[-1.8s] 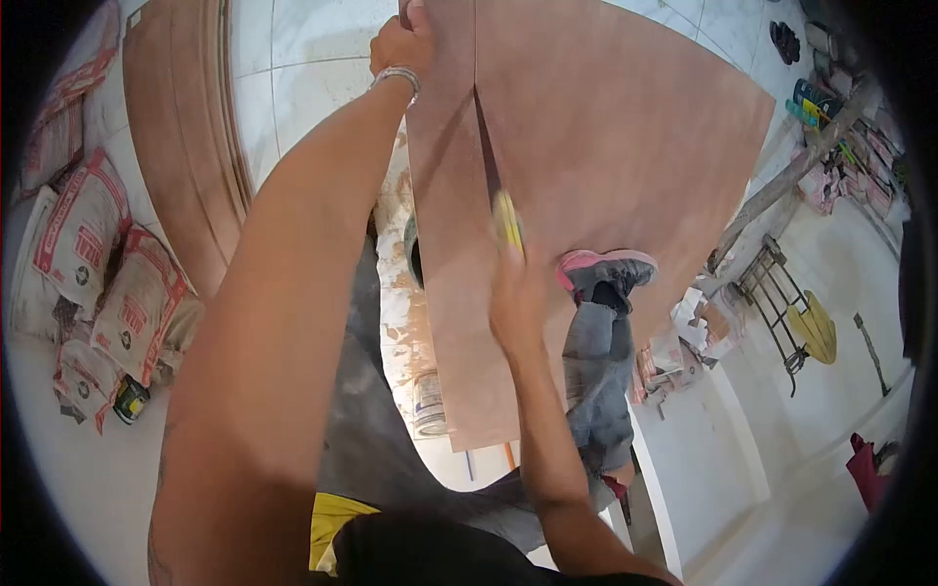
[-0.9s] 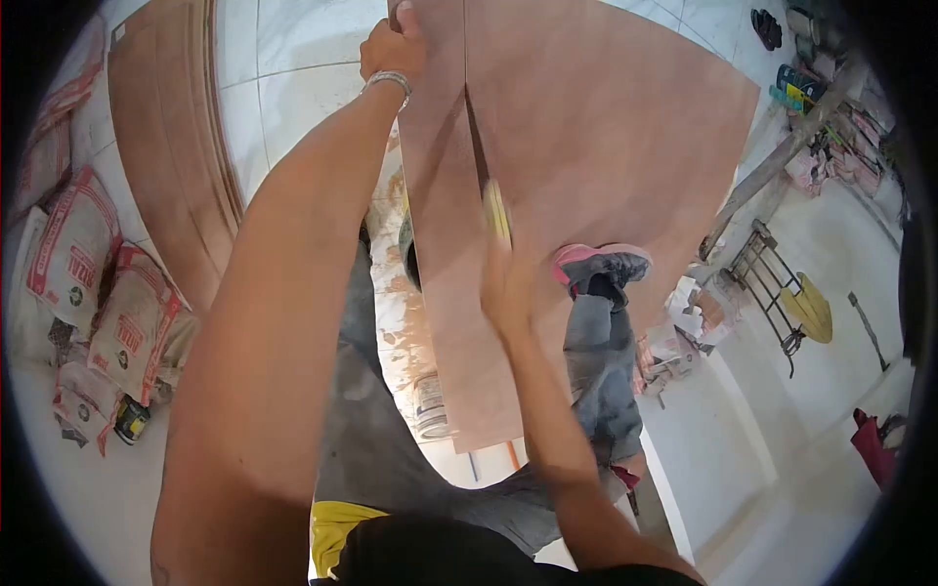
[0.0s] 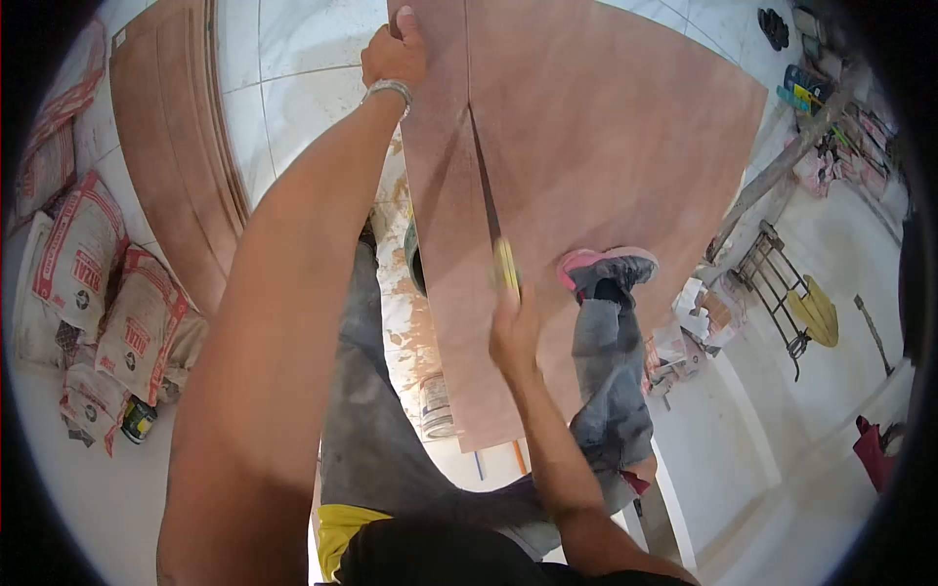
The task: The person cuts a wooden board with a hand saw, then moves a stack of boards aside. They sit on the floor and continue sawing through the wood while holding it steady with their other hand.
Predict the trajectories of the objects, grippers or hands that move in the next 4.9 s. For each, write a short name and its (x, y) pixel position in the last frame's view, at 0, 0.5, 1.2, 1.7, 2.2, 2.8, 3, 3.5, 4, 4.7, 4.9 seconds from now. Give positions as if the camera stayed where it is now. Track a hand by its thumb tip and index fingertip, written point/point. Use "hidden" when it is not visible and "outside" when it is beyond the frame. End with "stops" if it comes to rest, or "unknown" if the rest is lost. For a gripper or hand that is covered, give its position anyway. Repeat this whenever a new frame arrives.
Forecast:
hand saw with yellow handle: (497, 234) (497, 248) (475, 98) (481, 131) (477, 79) (485, 120) (489, 136) (486, 157) (470, 82) (485, 169) (492, 203)
left hand: (408, 11)/(398, 34) (408, 11)/(396, 33) (410, 14)/(395, 36) (410, 9)/(397, 34) (409, 13)/(397, 34) (414, 58)/(404, 77) (412, 60)/(401, 78) stops
right hand: (494, 256)/(502, 234) (498, 262)/(501, 240) (476, 131)/(485, 135) (481, 184)/(492, 173) (474, 89)/(483, 100) (488, 143)/(492, 146) (497, 177)/(494, 174) (498, 200)/(497, 187) (474, 98)/(470, 107) (494, 212)/(501, 195) (493, 231)/(492, 218)

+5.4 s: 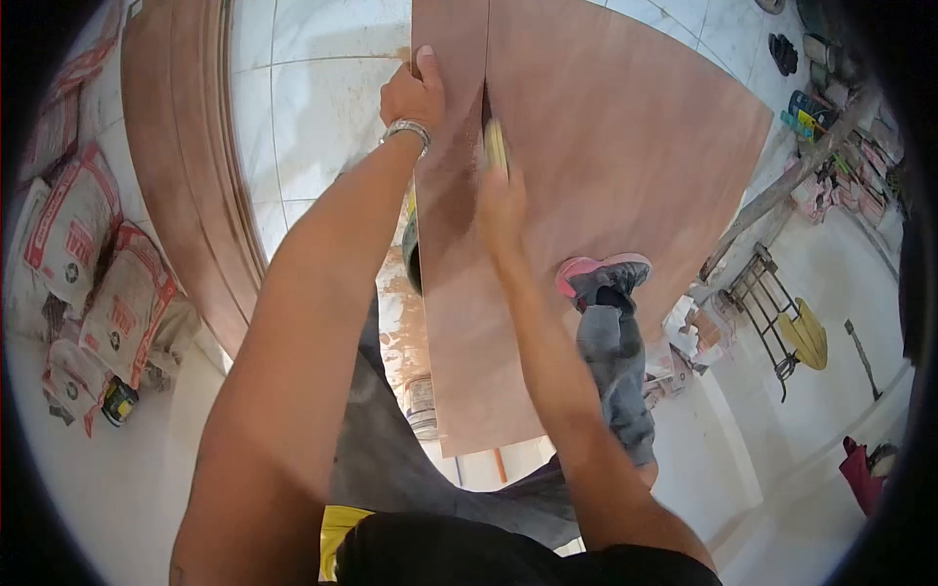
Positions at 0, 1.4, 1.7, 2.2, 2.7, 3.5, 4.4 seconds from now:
hand saw with yellow handle: (492, 138) (512, 223) (491, 105) (494, 130) (495, 151) (488, 134) (493, 139)
left hand: (429, 51)/(417, 74) (431, 51)/(419, 74) (430, 54)/(419, 76) (429, 51)/(419, 74) (431, 53)/(421, 75) (433, 48)/(421, 67) (425, 80)/(420, 94)
right hand: (493, 174)/(493, 174) (521, 256)/(515, 240) (494, 136)/(497, 139) (497, 171)/(498, 173) (496, 201)/(504, 192) (492, 169)/(489, 173) (490, 156)/(495, 163)

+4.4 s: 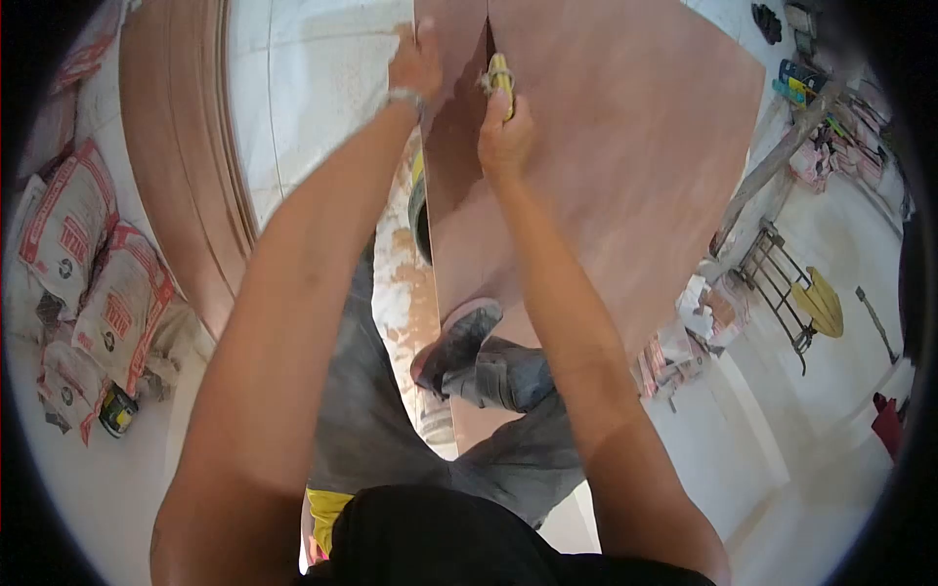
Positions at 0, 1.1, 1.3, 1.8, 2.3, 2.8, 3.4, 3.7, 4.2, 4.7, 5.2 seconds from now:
hand saw with yellow handle: (498, 76) (527, 194) (498, 69) (493, 52) (495, 64) (514, 165) (499, 102) (496, 74) (491, 52) (513, 130) (507, 128)
left hand: (427, 26)/(421, 50) (429, 53)/(430, 61) (439, 39)/(430, 43) (445, 49)/(427, 35) (443, 35)/(423, 39) stops
right hand: (497, 90)/(502, 104) (538, 227)/(527, 224) (509, 100)/(500, 108) (488, 87)/(492, 86) (500, 84)/(502, 86) (523, 199)/(521, 187) (511, 134)/(509, 132) (503, 99)/(499, 113) (499, 59)/(492, 74) (527, 156)/(522, 157) (518, 156)/(518, 148)

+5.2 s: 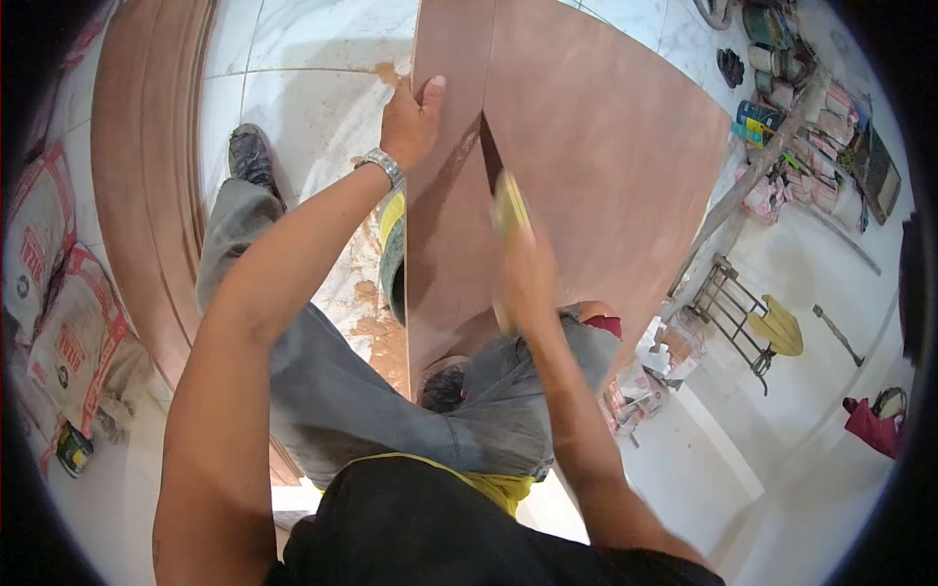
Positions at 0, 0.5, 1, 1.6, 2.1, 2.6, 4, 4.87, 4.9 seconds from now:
hand saw with yellow handle: (504, 190) (494, 159) (492, 141) (491, 126) (511, 221) (509, 234) (491, 115) (497, 196) (489, 156)
right hand: (516, 221)/(512, 211) (508, 198)/(500, 196) (502, 183)/(496, 181) (498, 142)/(487, 157) (519, 245)/(512, 239) (512, 256)/(513, 236) (500, 153)/(486, 169) (505, 225)/(500, 216) (498, 185)/(491, 182)

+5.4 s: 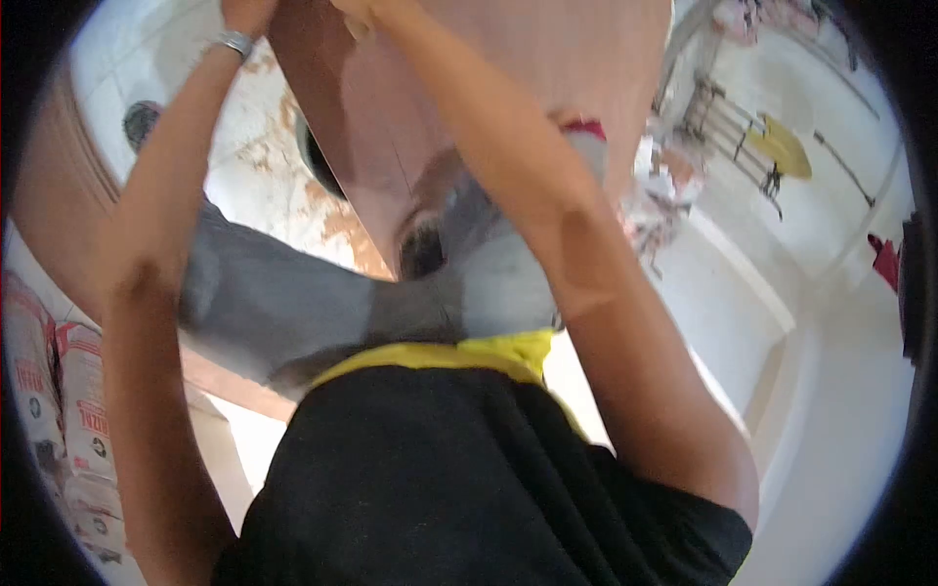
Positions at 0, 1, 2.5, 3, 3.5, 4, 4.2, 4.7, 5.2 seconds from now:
hand saw with yellow handle: outside (361, 3) outside outside outside outside (392, 44) (397, 45) (388, 39)

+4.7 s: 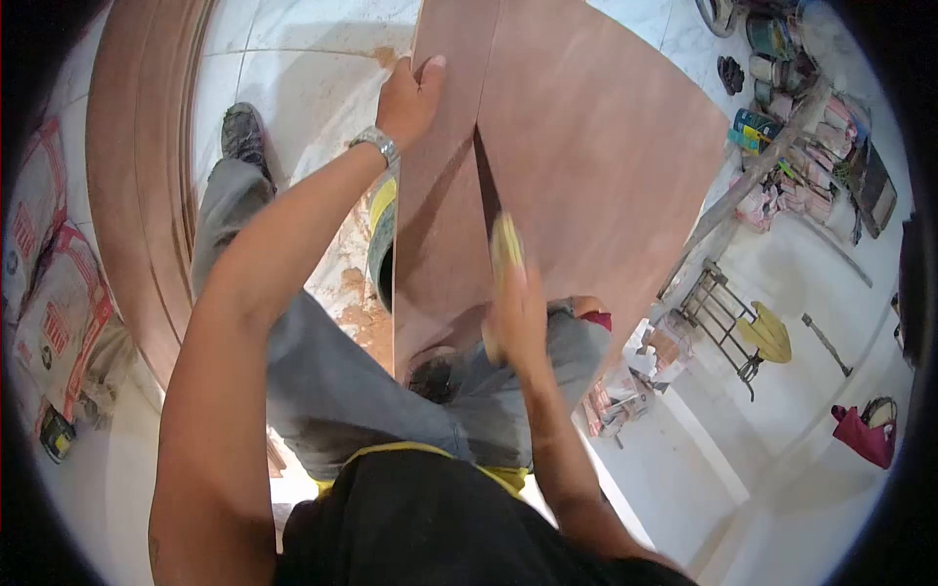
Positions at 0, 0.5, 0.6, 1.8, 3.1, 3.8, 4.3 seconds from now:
hand saw with yellow handle: (501, 227) (497, 218) (511, 281) (490, 131) (484, 130) (486, 126) (481, 122)
left hand: (440, 60)/(418, 68) (440, 60)/(418, 66) (442, 61)/(418, 67) (318, 454)/(288, 408) outside (232, 360)/(248, 329) unknown
right hand: (512, 255)/(505, 242) (508, 246)/(501, 244) (519, 296)/(508, 281) (494, 138)/(490, 146) (486, 133)/(483, 138) stops

